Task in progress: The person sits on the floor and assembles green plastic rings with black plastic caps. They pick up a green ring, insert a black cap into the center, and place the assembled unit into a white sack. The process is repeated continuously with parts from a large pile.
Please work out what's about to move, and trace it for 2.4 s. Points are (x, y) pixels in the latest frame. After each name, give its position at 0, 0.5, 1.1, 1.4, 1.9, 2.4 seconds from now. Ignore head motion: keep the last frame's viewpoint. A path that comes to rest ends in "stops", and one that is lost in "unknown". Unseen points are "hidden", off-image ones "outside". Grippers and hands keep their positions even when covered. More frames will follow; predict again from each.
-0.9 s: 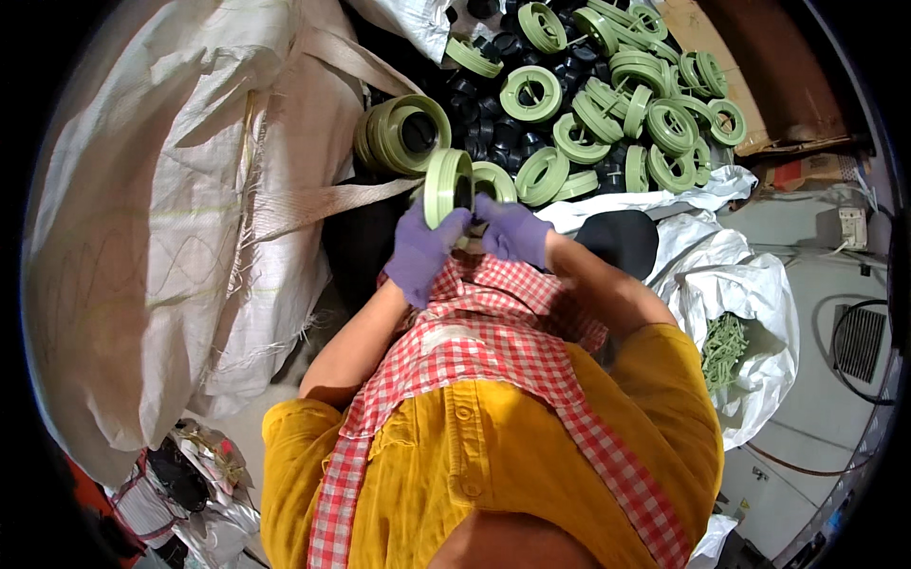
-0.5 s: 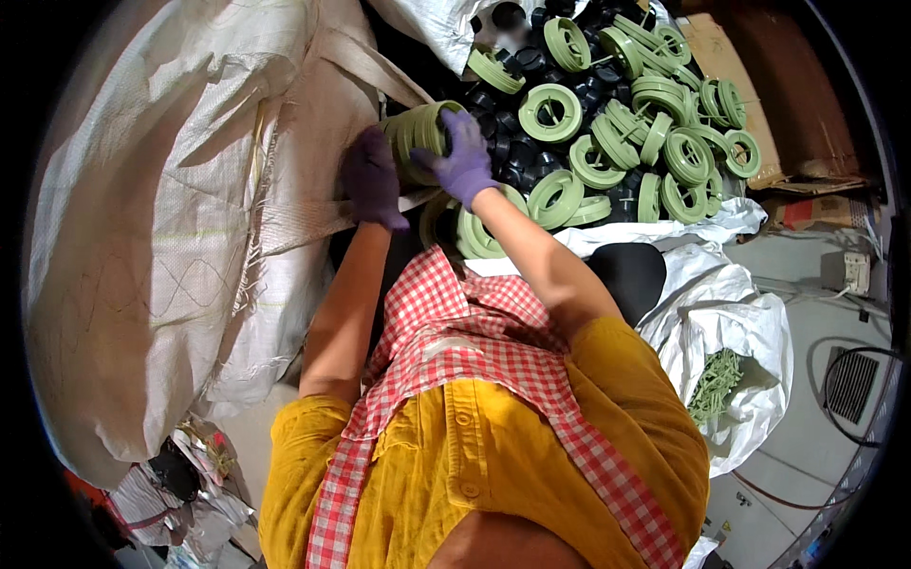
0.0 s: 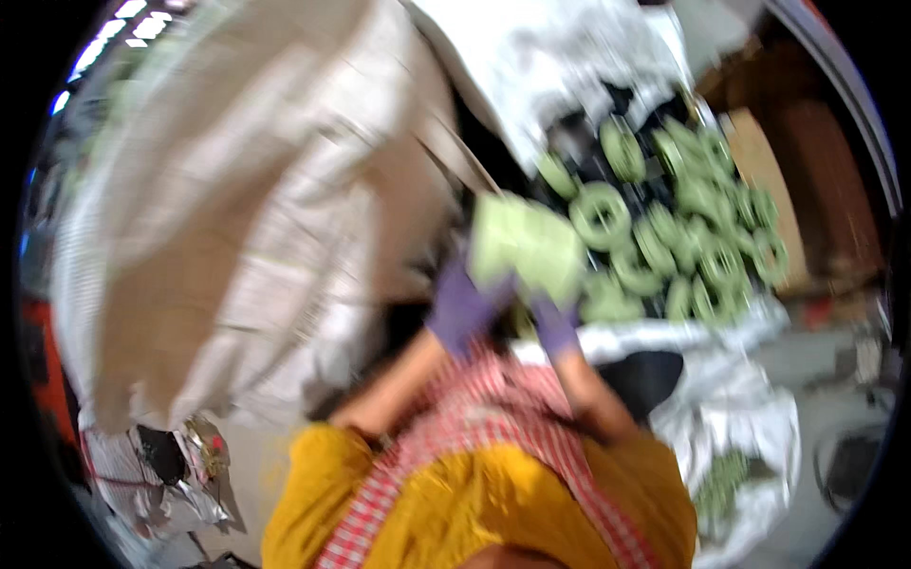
green plastic ring: (541, 313) (541, 313) (533, 305) (565, 305) (456, 281) (507, 303)

